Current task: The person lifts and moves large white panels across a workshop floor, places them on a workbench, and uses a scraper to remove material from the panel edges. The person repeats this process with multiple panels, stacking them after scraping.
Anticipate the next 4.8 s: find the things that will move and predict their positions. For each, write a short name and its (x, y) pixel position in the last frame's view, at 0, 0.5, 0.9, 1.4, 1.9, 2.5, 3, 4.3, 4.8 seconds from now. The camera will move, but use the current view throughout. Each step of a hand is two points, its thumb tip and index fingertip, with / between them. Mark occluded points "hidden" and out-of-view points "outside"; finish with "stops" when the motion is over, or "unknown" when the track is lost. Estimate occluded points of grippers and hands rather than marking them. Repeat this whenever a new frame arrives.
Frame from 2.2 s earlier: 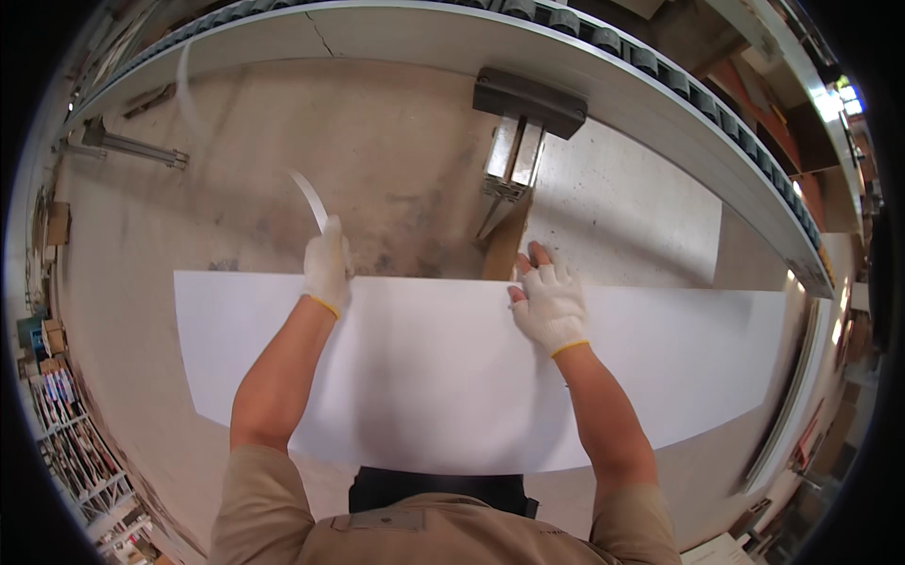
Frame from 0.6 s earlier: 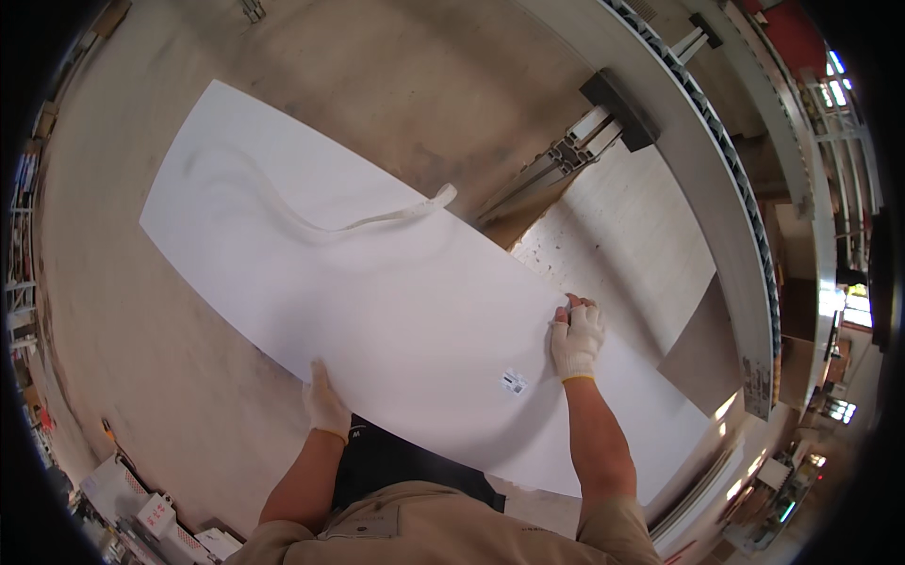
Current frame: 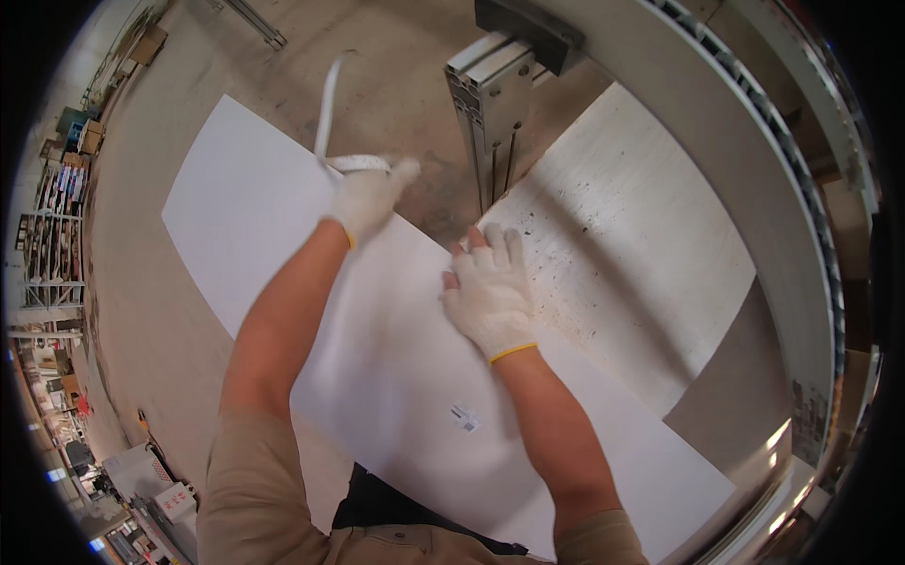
long white panel: (403, 353) (410, 345) (368, 331) (351, 320) (380, 317) (295, 273) (337, 256) (467, 370) (473, 374)
white edge banding strip: (337, 155) (317, 177) (376, 175) (385, 135) (402, 111) (416, 114) (611, 71) (743, 329) (731, 330)
left hand: (406, 166)/(406, 175) (306, 295)/(274, 281) (326, 388)/(349, 374) (346, 405)/(365, 393) (357, 424)/(360, 423) (385, 167)/(389, 169) (390, 165)/(386, 178) (455, 236)/(430, 246) (444, 225)/(429, 231)
right hand: (459, 279)/(466, 253) (513, 293)/(520, 270) (404, 190)/(410, 185) (412, 141)/(413, 140) (421, 118)/(427, 123) (441, 121)/(436, 127) (508, 124)/(513, 121) (684, 319)/(707, 320) (750, 392)/(765, 387)

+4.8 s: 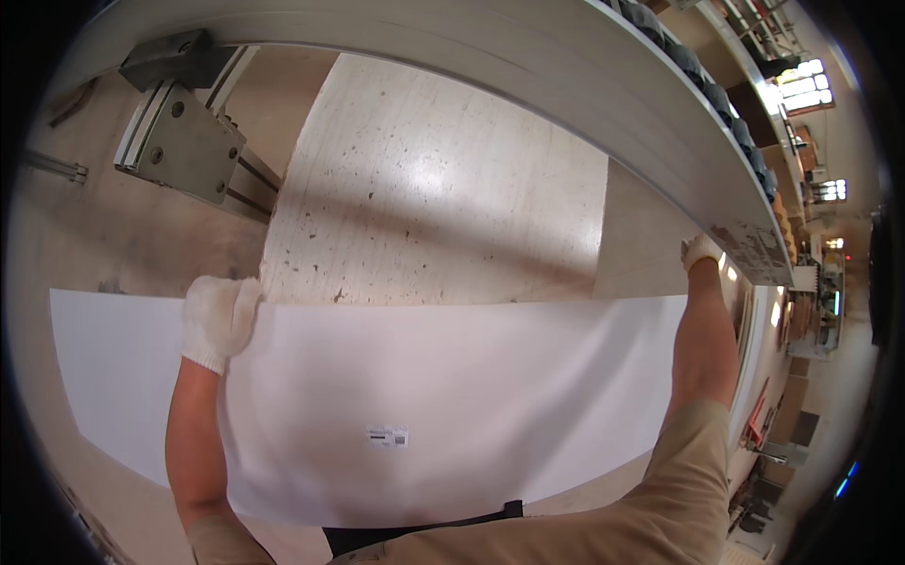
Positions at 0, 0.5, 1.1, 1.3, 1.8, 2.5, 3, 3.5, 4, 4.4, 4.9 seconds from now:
long white panel: (375, 410) (385, 413) (407, 412) (408, 410) (427, 403) (450, 408) (487, 400) (474, 402) (522, 399) (492, 419) (352, 390)
white edge banding strip: (624, 209) (603, 219) (604, 216) (625, 211) (662, 270) (667, 202) (694, 312) (744, 256) (659, 288) hidden hidden
left hand: (251, 289)/(245, 301) (478, 301)/(473, 291) (500, 319)/(496, 305) (498, 314)/(493, 304) (497, 314)/(493, 314) (576, 298)/(569, 288) (610, 307)/(581, 311) (587, 310)/(563, 323) (629, 321)/(610, 329) (624, 331)/(612, 325) (307, 487)/(304, 466)
right hand: (677, 245)/(689, 231) (510, 263)/(515, 255) (517, 256)/(524, 256) (539, 243)/(527, 247) (701, 228)/(707, 228) (619, 233)/(613, 249) (700, 247)/(704, 249) (745, 263)/(743, 264) (719, 282)/(717, 279) (719, 389)/(714, 396) (640, 383)/(643, 374)

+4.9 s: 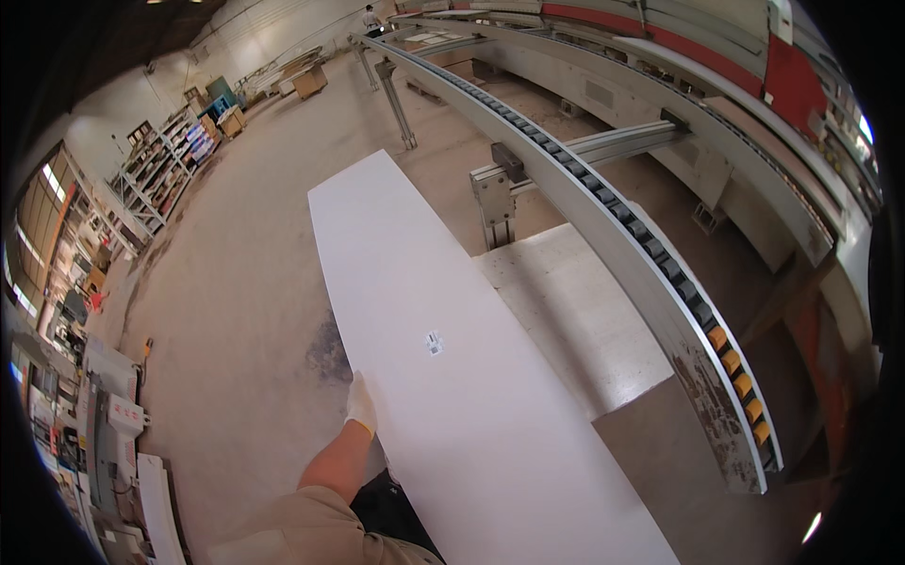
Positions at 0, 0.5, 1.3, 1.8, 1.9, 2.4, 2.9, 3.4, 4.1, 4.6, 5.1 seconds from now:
long white panel: (445, 370) (462, 339) (535, 472) stops
white panel with label: hidden hidden hidden (866, 246) (866, 246) (866, 246) (866, 246) (859, 291) hidden (821, 472) hidden
left hand: (358, 372)/(368, 372) (386, 371)/(367, 374) (547, 563)/(557, 548) outside outside unknown

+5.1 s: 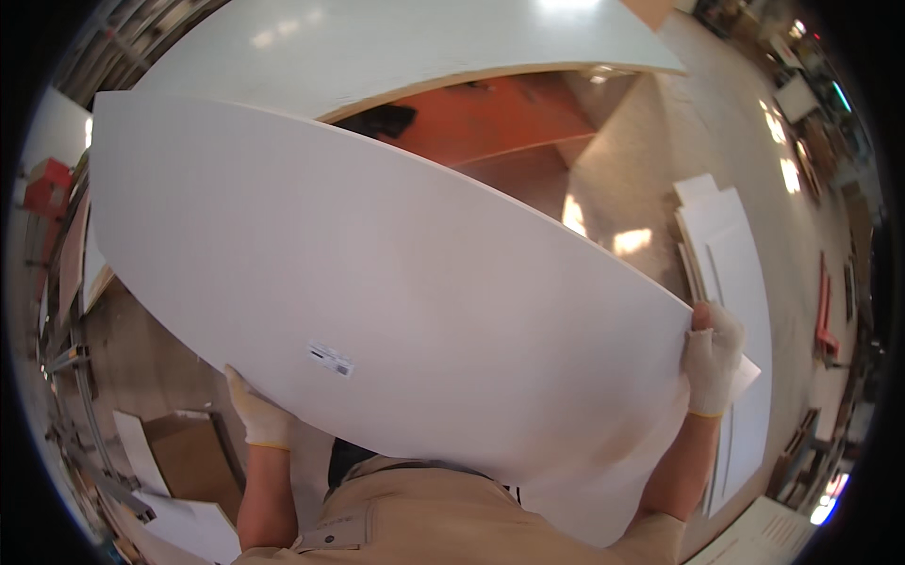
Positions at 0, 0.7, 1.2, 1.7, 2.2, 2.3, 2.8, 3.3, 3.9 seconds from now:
white panel with label: (368, 297) (682, 357) (729, 341) (722, 321) (562, 237) (517, 215) (354, 96) (284, 68) (290, 103)
left hand: (227, 364)/(253, 338) (489, 282)/(519, 266) (651, 315)/(655, 305) (625, 370)/(621, 355) (486, 320)/(491, 311) (454, 306)/(460, 299) (312, 180)/(334, 188) (255, 131)/(231, 142) (243, 157)/(231, 154)
right hand: (695, 300)/(701, 334) (794, 455)/(784, 469) (787, 476)/(777, 484) (819, 380)/(816, 373) (777, 194)/(773, 199) (742, 154)/(742, 161) (556, 4)/(573, 15) (453, 29)/(441, 17) outside

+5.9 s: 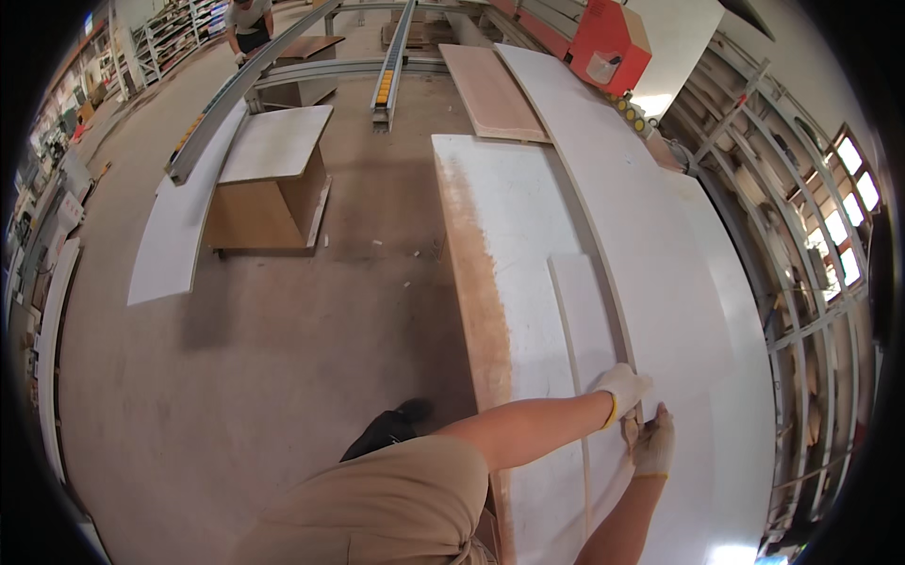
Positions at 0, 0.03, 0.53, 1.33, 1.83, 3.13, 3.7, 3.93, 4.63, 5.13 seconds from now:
white panel with label: (633, 205) (634, 205) (642, 280) (546, 489) (493, 531) (545, 500) outside outside hidden hidden
left hand: (646, 380)/(636, 392) (646, 387)/(636, 399) (593, 493)/(579, 496) (416, 553)/(431, 548) outside (403, 542)/(411, 533) outside outside unknown
right hand: (666, 408)/(659, 403) (665, 411)/(658, 406) (603, 514)/(599, 509) outside outside outside unknown

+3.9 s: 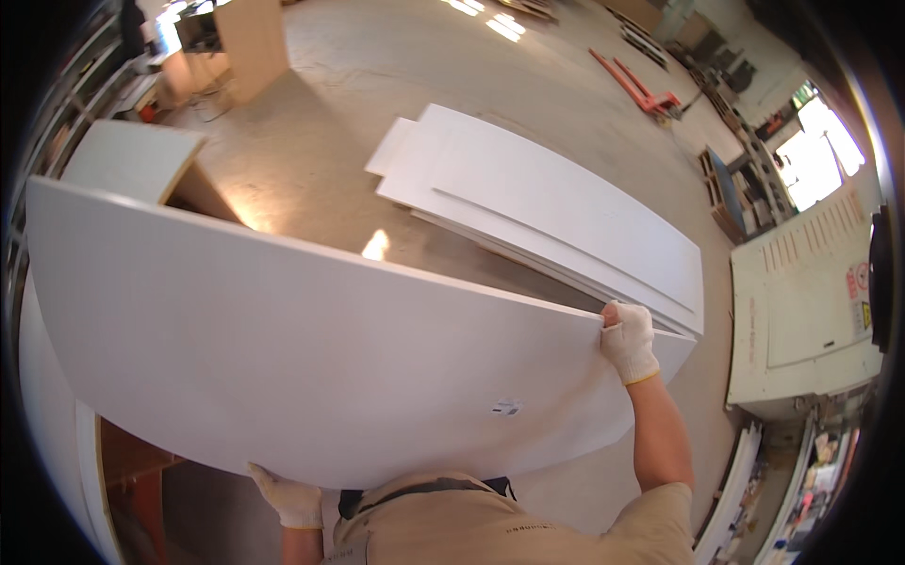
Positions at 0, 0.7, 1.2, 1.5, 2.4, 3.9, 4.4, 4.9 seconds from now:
white panel with label: (382, 374) (574, 241) (602, 221) (585, 220) (521, 200) hidden hidden hidden
left hand: (246, 464)/(262, 431) (492, 262)/(494, 271) (552, 221)/(549, 231) (560, 222)/(561, 234) (559, 357)/(556, 370) (202, 546)/(212, 542) (107, 511)/(106, 518) (126, 536)/(128, 542)
right hand: (602, 307)/(603, 322) (675, 215)/(678, 231) (656, 193)/(661, 207) (639, 185)/(643, 195) (577, 243)/(568, 242) (75, 399)/(68, 402) (40, 381)/(37, 371) (36, 355)/(39, 340)

